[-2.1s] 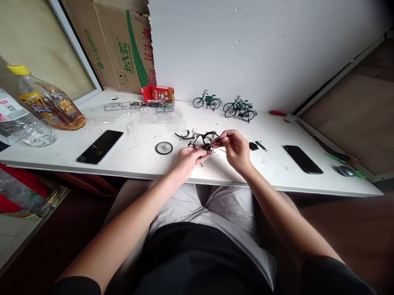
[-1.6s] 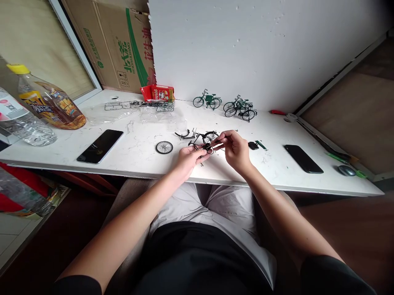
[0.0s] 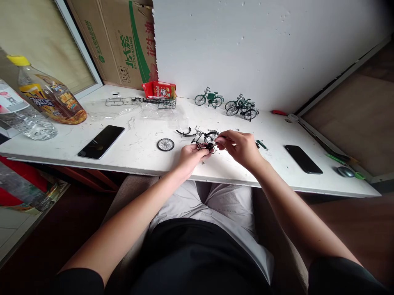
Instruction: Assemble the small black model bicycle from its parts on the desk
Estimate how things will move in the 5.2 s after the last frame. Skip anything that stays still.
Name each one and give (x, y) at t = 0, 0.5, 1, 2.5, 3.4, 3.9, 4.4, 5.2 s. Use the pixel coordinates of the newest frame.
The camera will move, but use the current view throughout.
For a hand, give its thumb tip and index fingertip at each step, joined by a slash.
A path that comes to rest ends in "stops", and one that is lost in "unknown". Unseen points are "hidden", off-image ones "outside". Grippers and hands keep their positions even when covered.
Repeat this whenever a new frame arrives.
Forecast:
black model bicycle frame: (205, 139) (205, 139) (205, 140) (204, 133) (213, 129) (212, 131) (213, 131) (218, 132)
small thin screwdriver: (219, 143) (218, 143) (218, 143) (231, 145) (243, 145) (243, 145) (243, 145) hidden
tiny pedal crank piece: hidden hidden hidden (203, 158) (216, 144) (215, 145) (217, 143) hidden
left hand: (212, 149)/(210, 146) (212, 150)/(210, 146) (210, 149)/(209, 147) (206, 139)/(203, 138) (219, 140)/(217, 137) (219, 141)/(218, 138) (221, 142)/(218, 138) (226, 144)/(221, 140)
right hand: (219, 138)/(217, 141) (223, 140)/(215, 143) (226, 139)/(216, 141) (230, 146)/(226, 146) (217, 146)/(214, 148) (217, 148)/(215, 153) (216, 149)/(217, 153) (230, 142)/(222, 143)

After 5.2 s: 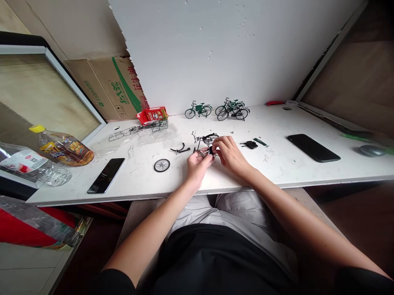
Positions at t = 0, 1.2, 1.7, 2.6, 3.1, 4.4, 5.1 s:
black model bicycle frame: (205, 143) (205, 147) (206, 147) (211, 150) stops
right hand: (220, 150)/(212, 152) (216, 152)/(211, 155) (218, 151)/(210, 149) (219, 152)/(211, 143) (219, 152)/(214, 142) (220, 154)/(215, 142) (231, 145)/(230, 146)

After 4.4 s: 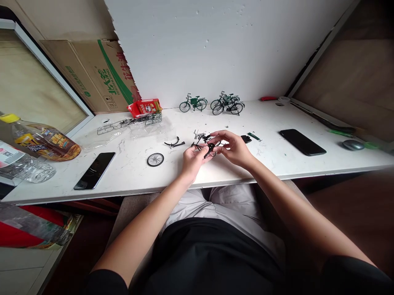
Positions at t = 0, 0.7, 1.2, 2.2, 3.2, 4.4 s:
small thin screwdriver: hidden (227, 146) (226, 145) (232, 135) (218, 139) (216, 141)
right hand: (215, 147)/(211, 135) (227, 139)/(225, 139) (222, 146)/(219, 147) (230, 134)/(228, 135) (220, 131)/(222, 134) (218, 136)/(218, 138)

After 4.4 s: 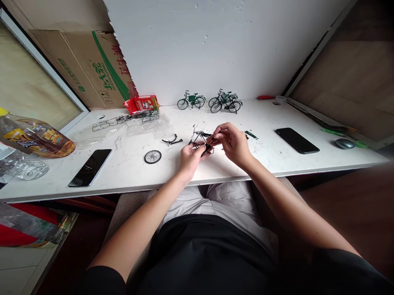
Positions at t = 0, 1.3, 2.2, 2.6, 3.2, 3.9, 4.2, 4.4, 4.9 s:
black model bicycle frame: (202, 140) (202, 140) (202, 140) (203, 140) (202, 139) (201, 139) (201, 138) (201, 138) (195, 132)
left hand: (207, 144)/(204, 144) (207, 144)/(205, 144) (208, 144)/(204, 144) (210, 145)/(206, 145) (209, 143)/(204, 144) (209, 143)/(203, 143) (208, 144)/(203, 143) (207, 144)/(202, 142) (202, 140)/(197, 138)
right hand: (216, 133)/(215, 135) (215, 136)/(212, 140) (213, 138)/(213, 139) (211, 138)/(216, 142) (215, 139)/(218, 142) (218, 141)/(223, 148) (216, 141)/(226, 150) (216, 140)/(226, 150) (214, 144)/(211, 146)

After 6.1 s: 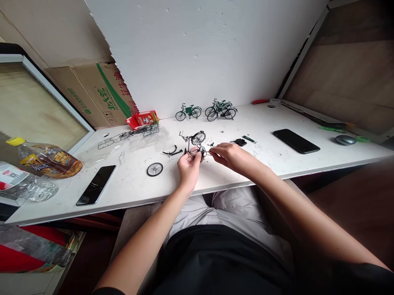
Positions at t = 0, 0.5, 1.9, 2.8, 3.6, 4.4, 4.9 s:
black model bicycle frame: (195, 143) (199, 145) (201, 149) stops
small thin screwdriver: (210, 152) (216, 139) (218, 142) stops
left hand: (202, 151)/(197, 148) (201, 150)/(198, 150) (206, 152)/(204, 153) stops
right hand: (213, 155)/(213, 160) (214, 140)/(218, 150) (203, 153)/(221, 149) (204, 151)/(222, 149) (205, 151)/(222, 150) (205, 151)/(221, 150) (205, 148)/(219, 150)

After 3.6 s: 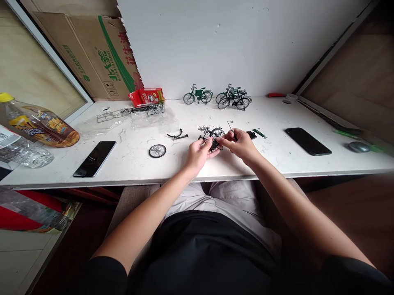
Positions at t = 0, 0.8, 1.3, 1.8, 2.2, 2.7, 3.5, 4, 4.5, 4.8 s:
small thin screwdriver: (231, 130) (231, 130) (231, 131) (231, 129) (231, 128) (230, 132) (227, 134) (225, 136) stops
left hand: (215, 136)/(215, 140) (216, 139)/(215, 140) (215, 140)/(213, 140) (215, 140)/(213, 140) (217, 142)/(215, 141) (219, 143)/(218, 142) stops

